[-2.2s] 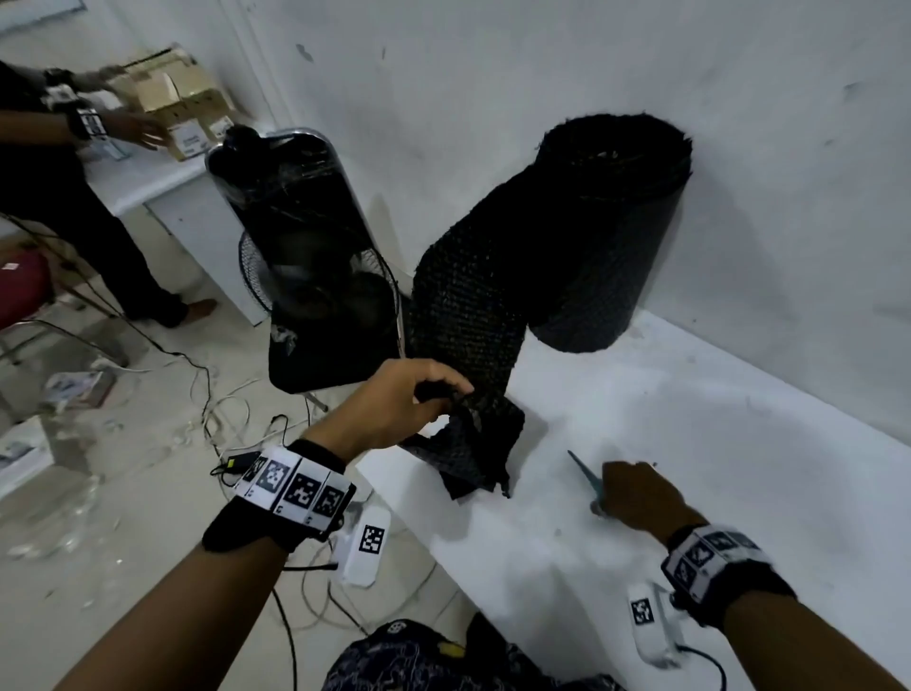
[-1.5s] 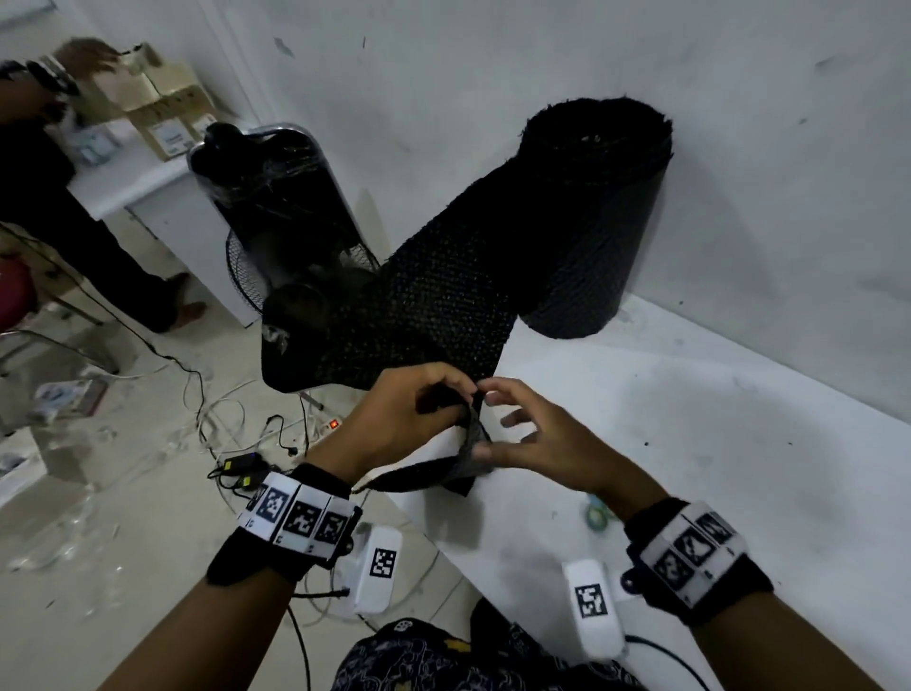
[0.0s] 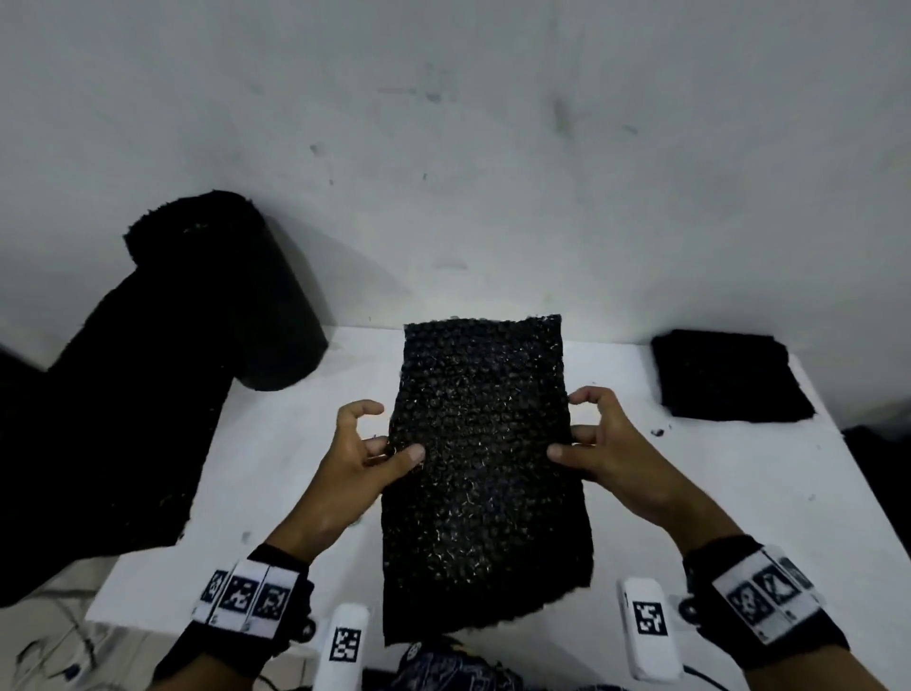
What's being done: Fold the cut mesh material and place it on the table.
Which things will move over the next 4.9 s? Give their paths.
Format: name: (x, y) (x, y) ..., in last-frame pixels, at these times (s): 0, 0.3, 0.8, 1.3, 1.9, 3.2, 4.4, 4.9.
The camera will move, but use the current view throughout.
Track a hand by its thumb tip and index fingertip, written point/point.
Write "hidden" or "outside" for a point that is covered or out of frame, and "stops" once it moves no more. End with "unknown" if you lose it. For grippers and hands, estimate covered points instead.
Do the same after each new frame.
black mesh sheet: (485, 470) (510, 460) (537, 454) (550, 427) (651, 411) (715, 391) (707, 387) (706, 387)
left hand: (420, 451)/(388, 412) (438, 457)/(443, 436) (476, 429)/(474, 421) (502, 388)/(475, 359) (630, 401)/(619, 343) (740, 377)/(726, 349) (732, 384)/(697, 339) (738, 386)/(697, 339)
right hand: (550, 452)/(567, 406) (592, 441)/(587, 419) (625, 421)/(622, 415) (617, 398)/(642, 369) (714, 404)/(711, 357) (759, 385)/(750, 350) (737, 356)/(748, 341) (733, 357)/(755, 342)

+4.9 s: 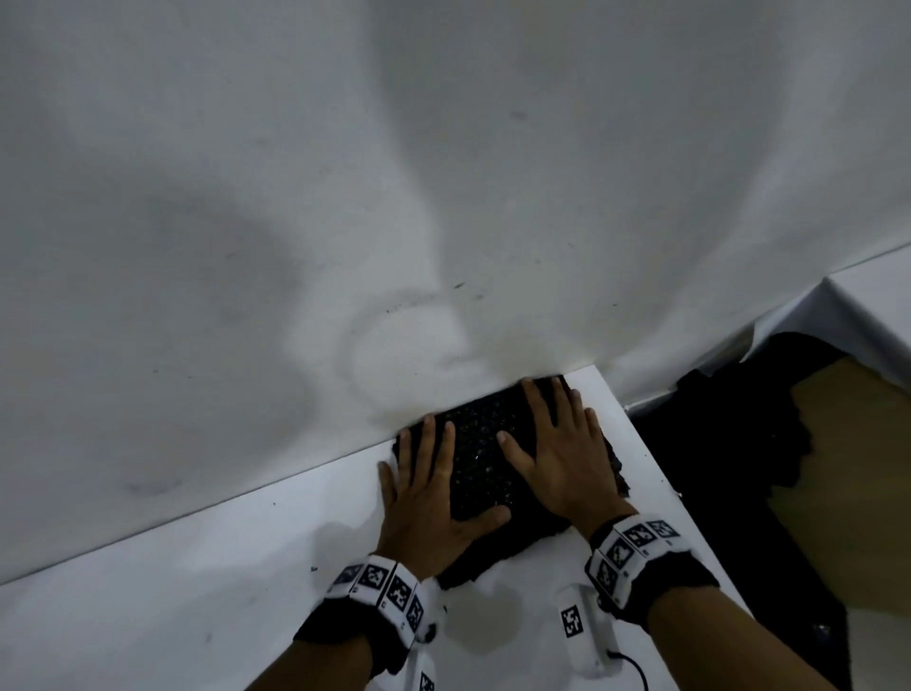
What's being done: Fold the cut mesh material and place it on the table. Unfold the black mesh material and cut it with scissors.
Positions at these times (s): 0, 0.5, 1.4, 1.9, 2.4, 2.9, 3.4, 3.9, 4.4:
black mesh sheet: (491, 473) (492, 472) (493, 465) (514, 444) (514, 444) hidden hidden hidden hidden
left hand: (510, 516)/(444, 422) (517, 545)/(436, 425) (528, 556)/(460, 444) outside/(259, 586) outside outside outside unknown
right hand: (503, 434)/(532, 380) (504, 433)/(544, 381) (495, 435)/(516, 414) (277, 647)/(344, 583) outside unknown

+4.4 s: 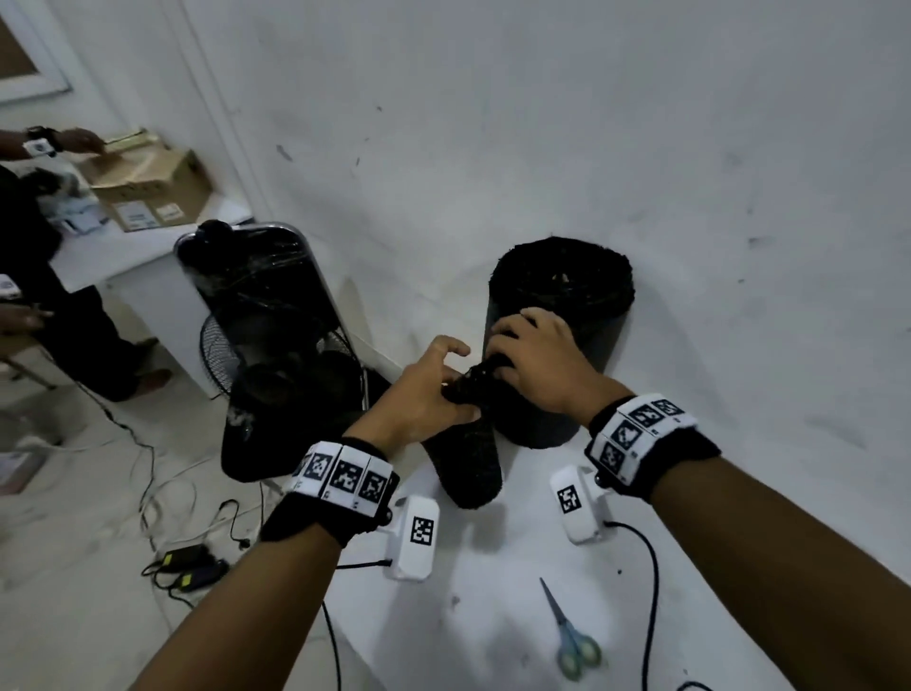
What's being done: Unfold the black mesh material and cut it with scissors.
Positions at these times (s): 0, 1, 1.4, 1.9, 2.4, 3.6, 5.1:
left hand: (475, 411)/(467, 356) (292, 406)/(298, 390) (288, 405)/(299, 377) (390, 440)/(387, 444) (357, 418)/(359, 428) (269, 499)/(252, 493) (429, 457)/(435, 445)
right hand: (498, 370)/(488, 348) (472, 386)/(472, 388) (431, 408)/(432, 411) (438, 415)/(441, 396) (417, 525)/(414, 542) (517, 558)/(523, 538) (594, 488)/(593, 481)

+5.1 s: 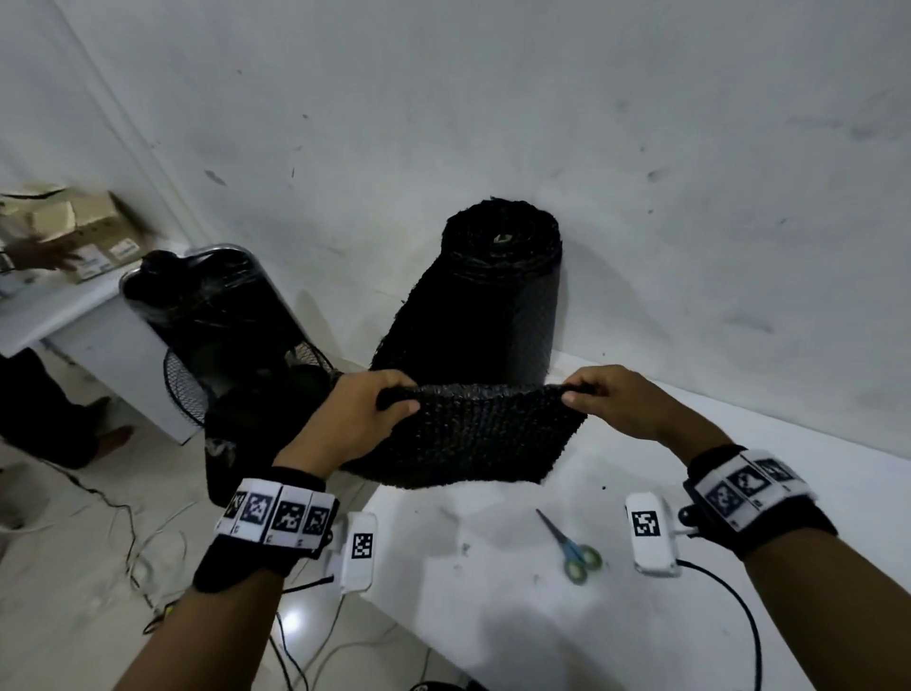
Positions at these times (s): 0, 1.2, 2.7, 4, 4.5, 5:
blue-handled scissors: (571, 550) (571, 550) (541, 495) (530, 472) (526, 468) (519, 446)
left hand: (416, 402)/(419, 391) (458, 441)/(460, 432) (436, 453)/(433, 428) (436, 448)/(433, 426) (440, 447)/(436, 424) (439, 442)/(434, 417)
right hand: (561, 400)/(560, 395) (509, 460)/(512, 429) (551, 520)/(528, 502) (548, 491)/(523, 489) (543, 486)/(519, 488) (525, 471)/(509, 472)

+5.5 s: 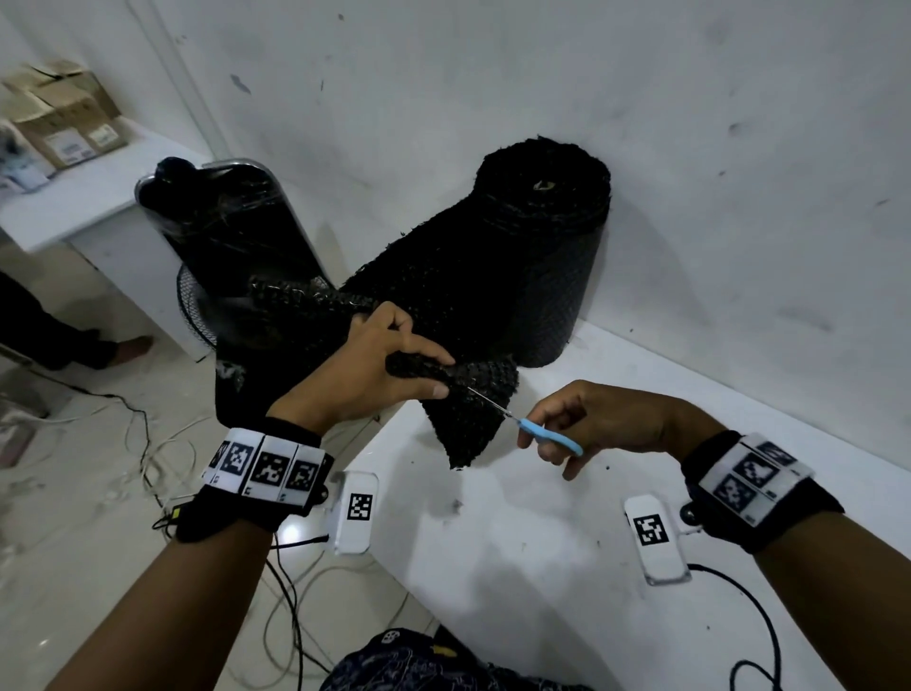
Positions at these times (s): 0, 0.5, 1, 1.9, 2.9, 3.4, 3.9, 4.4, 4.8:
blue-handled scissors: (530, 426) (525, 421) (526, 417) (524, 412) (523, 402) (519, 400) (510, 398) (514, 391) (517, 395)
left hand: (446, 393)/(453, 363) (453, 398)/(457, 373) (456, 408)/(457, 382) (470, 405)/(467, 386) (468, 392)/(474, 372) (476, 393)/(479, 372) (481, 395)/(482, 372) (482, 395)/(485, 351) (469, 389)/(468, 372)
right hand: (544, 454)/(521, 448) (539, 448)/(514, 440) (534, 440)/(514, 441) (532, 438)/(515, 435) (528, 425)/(512, 429) (524, 428)/(509, 425) (516, 423)/(501, 424) (520, 420)/(505, 417) (522, 419)/(513, 421)

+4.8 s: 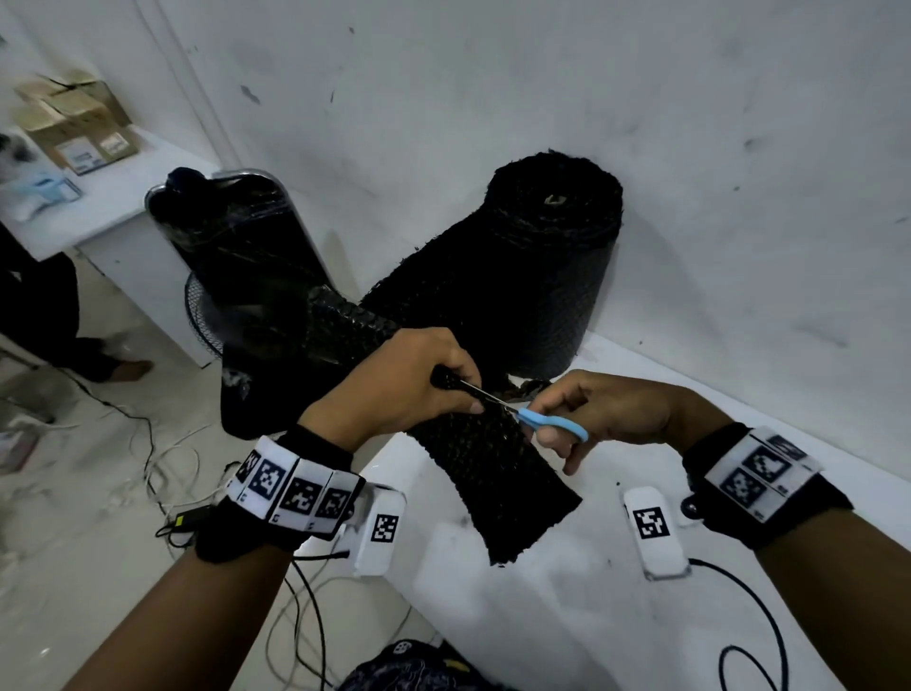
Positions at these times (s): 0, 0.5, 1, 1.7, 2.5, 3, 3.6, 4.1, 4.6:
blue-handled scissors: (531, 416) (527, 413) (538, 412) (518, 406) (520, 402) (510, 403) (527, 395) (513, 390) (527, 389)
left hand: (481, 408)/(480, 390) (494, 411)/(490, 395) (451, 380)/(465, 363) (470, 396)/(477, 386) (471, 390)/(473, 377) (483, 404)/(487, 383) (460, 371)/(456, 340) (476, 381)/(472, 360) (484, 376)/(479, 361)
right hand: (536, 440)/(527, 442) (530, 437)/(521, 441) (543, 436)/(526, 439) (523, 429)/(504, 432) (524, 423)/(506, 427) (512, 422)/(496, 426) (529, 417)/(506, 418) (519, 409)/(493, 413) (536, 400)/(503, 414)

